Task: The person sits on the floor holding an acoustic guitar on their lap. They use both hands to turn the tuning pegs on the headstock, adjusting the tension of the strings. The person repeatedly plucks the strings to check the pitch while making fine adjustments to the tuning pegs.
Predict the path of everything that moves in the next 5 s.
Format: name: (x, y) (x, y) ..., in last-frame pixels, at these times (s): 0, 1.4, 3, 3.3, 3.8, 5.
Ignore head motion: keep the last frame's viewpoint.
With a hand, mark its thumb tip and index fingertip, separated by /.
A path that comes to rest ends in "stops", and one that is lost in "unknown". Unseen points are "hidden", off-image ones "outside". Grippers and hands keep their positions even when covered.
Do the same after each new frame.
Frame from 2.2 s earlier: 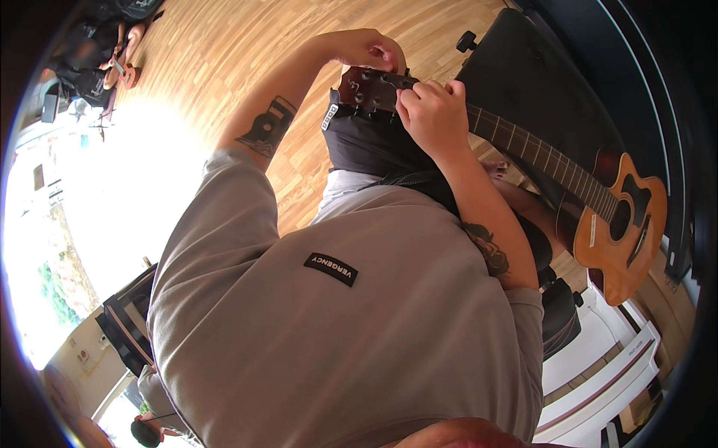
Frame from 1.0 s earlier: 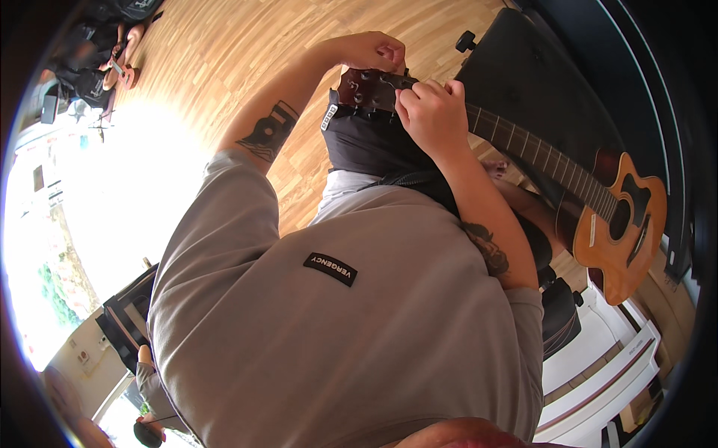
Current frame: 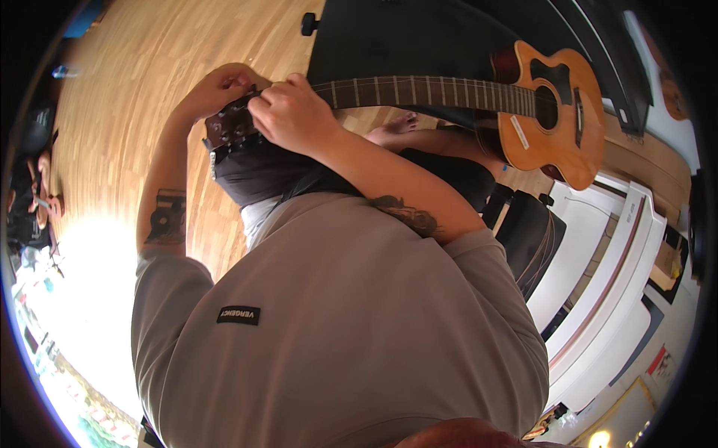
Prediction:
acoustic guitar: (510, 100) (505, 94) (497, 91) stops
left hand: (244, 90)/(249, 85) (242, 85)/(244, 85) (233, 103)/(242, 101) (230, 108)/(238, 104) (232, 107)/(233, 102) (229, 114)/(228, 103)
right hand: (257, 114)/(264, 113) (264, 107)/(273, 108) (262, 93)/(279, 99) (259, 97)/(276, 101) (244, 116)/(248, 108) (245, 116)/(254, 112)

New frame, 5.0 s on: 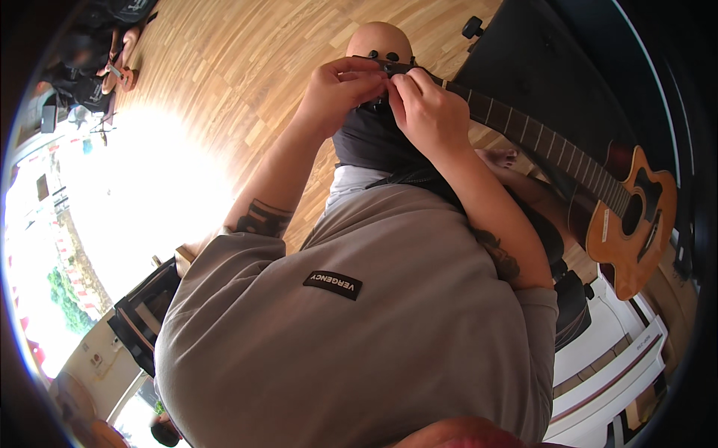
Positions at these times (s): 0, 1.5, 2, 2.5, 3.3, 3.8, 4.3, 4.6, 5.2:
left hand: (376, 76)/(375, 65) (369, 63)/(375, 60) (390, 57)/(385, 54) (378, 69)/(378, 59) (381, 65)/(381, 58) (377, 63)/(379, 56) (381, 66)/(382, 60) (385, 61)/(385, 58) (387, 63)/(385, 60)
right hand: (393, 87)/(403, 89) (387, 78)/(394, 74) (398, 78)/(403, 71) (395, 96)/(398, 90) (394, 94)/(400, 88) (393, 97)/(396, 86) (398, 88)/(398, 79) (402, 73)/(402, 64) (402, 70)/(403, 67)

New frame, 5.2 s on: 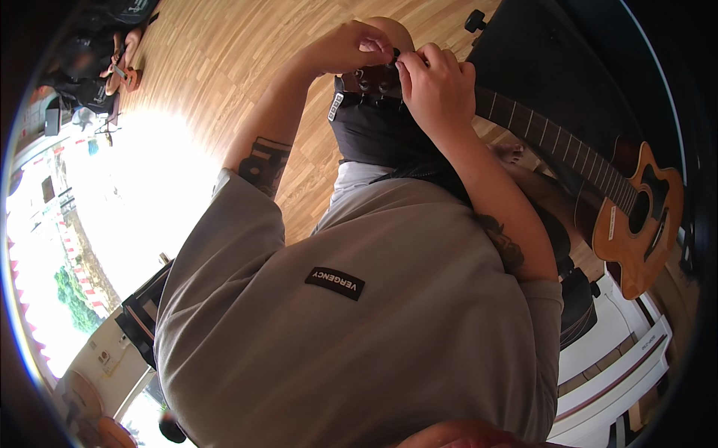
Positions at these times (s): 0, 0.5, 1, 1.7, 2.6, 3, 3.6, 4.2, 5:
left hand: (388, 58)/(387, 55) (391, 55)/(388, 54) (393, 58)/(385, 50) (389, 55)/(380, 52) (382, 56)/(388, 50) (378, 67)/(388, 54) (382, 66)/(396, 57) (386, 53)/(401, 51) (399, 52)/(405, 52)
right hand: (404, 64)/(405, 62) (403, 65)/(405, 62) (403, 65)/(407, 64) (403, 63)/(406, 60) (402, 64)/(403, 58) (401, 69)/(401, 60) (404, 77)/(408, 72) (413, 87)/(413, 83) (413, 85)/(416, 86)

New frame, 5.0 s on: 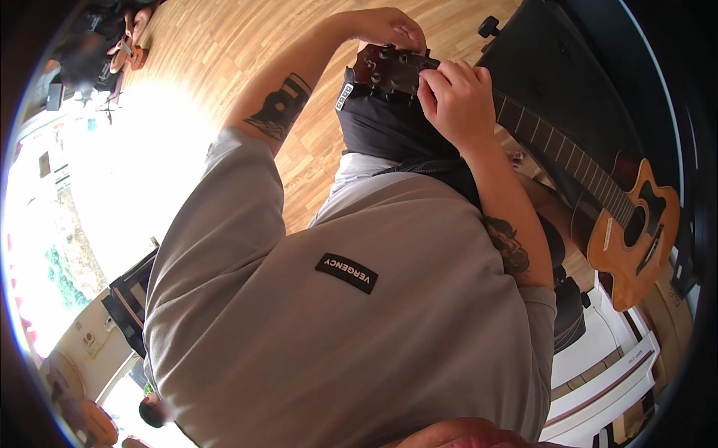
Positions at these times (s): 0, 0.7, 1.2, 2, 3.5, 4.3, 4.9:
left hand: (414, 49)/(419, 50) (419, 52)/(415, 52) (419, 54)/(421, 53) (413, 53)/(400, 44) (404, 50)/(405, 51) (408, 49)/(415, 50) (401, 49)/(415, 53)
right hand: (425, 82)/(429, 83) (422, 84)/(436, 97) (424, 87)/(437, 98) (422, 87)/(435, 98) stops

